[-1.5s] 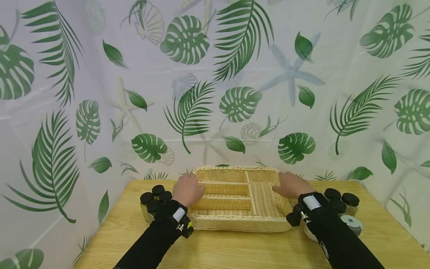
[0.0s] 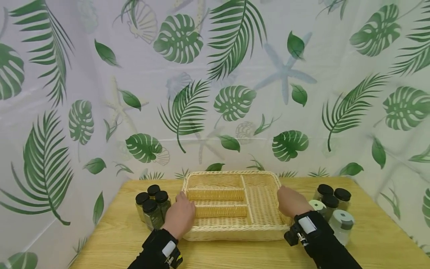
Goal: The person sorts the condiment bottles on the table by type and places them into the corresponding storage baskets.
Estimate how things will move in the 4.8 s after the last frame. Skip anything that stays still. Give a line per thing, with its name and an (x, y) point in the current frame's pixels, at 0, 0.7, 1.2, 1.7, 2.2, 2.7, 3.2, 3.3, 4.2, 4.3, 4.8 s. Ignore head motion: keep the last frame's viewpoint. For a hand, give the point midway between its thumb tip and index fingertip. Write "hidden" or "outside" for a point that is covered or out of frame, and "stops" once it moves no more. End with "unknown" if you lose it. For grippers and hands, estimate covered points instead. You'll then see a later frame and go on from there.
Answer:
wicker divided basket: (234, 206) (234, 218) (234, 222) (236, 226) stops
left hand: (198, 196) (196, 203) (194, 207) (193, 210) stops
right hand: (282, 195) (287, 201) (289, 204) (289, 208) (289, 208) (288, 208) (303, 192) (305, 190) (310, 202) (310, 201) (313, 193)

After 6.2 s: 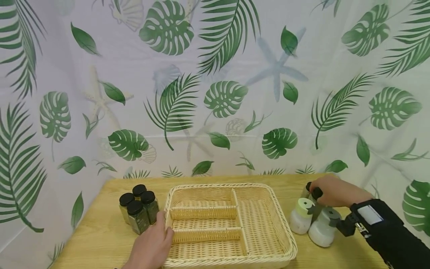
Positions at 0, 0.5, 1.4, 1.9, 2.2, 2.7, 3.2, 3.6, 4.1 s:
black-lidded spice jar: (316, 201) (316, 193) (303, 179) (273, 179) (252, 182) (228, 185) (210, 188) (200, 192) (191, 194)
right hand: (313, 192) (314, 183) (301, 169) (273, 168) (254, 171) (232, 173) (215, 178) (206, 182) (196, 184)

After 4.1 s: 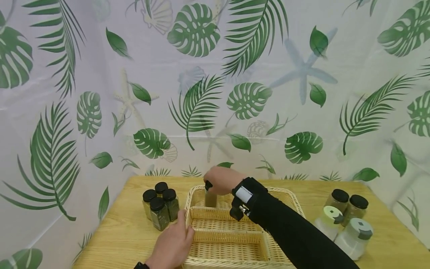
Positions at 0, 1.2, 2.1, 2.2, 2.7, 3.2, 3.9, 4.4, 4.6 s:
right hand: (216, 185) (209, 185) (276, 181) (284, 180) (311, 183) (328, 186) (333, 192) stops

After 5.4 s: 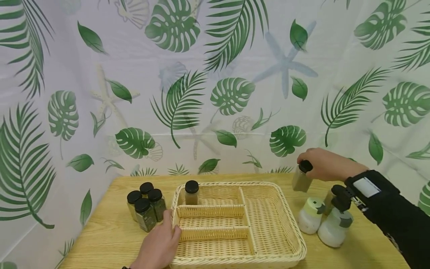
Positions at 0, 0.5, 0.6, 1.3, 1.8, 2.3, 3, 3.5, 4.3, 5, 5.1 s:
black-lidded spice jar: (302, 176) (268, 174) (261, 175) (224, 185) (218, 191) (215, 192) stops
right hand: (301, 167) (270, 165) (264, 166) (227, 175) (222, 183) (218, 184) (217, 185) (217, 184) (237, 177) (283, 176) (289, 176)

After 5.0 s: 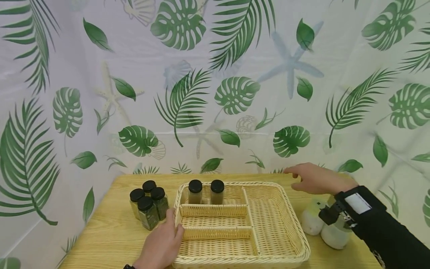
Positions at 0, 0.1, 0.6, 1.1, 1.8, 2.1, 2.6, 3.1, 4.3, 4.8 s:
black-lidded spice jar: (339, 200) (339, 200) (339, 200) (339, 200) (338, 199) (338, 199) (338, 199) (338, 195) (302, 174) (269, 175)
right hand: (286, 176) (293, 177) (317, 179) (332, 183) (335, 189) (333, 191) (333, 192) (334, 186) (299, 164) (270, 166)

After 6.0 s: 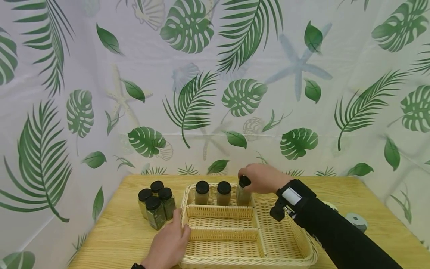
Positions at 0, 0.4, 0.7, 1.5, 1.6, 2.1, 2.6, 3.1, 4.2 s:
white shaker with yellow-green lid: (330, 206) (330, 206) (330, 206) (330, 206) (330, 206) (330, 206) (330, 206) (320, 219) (314, 195)
right hand: (247, 182) (246, 186) (246, 187) (248, 184) (254, 183) (290, 189) (315, 201) (319, 206) (311, 185)

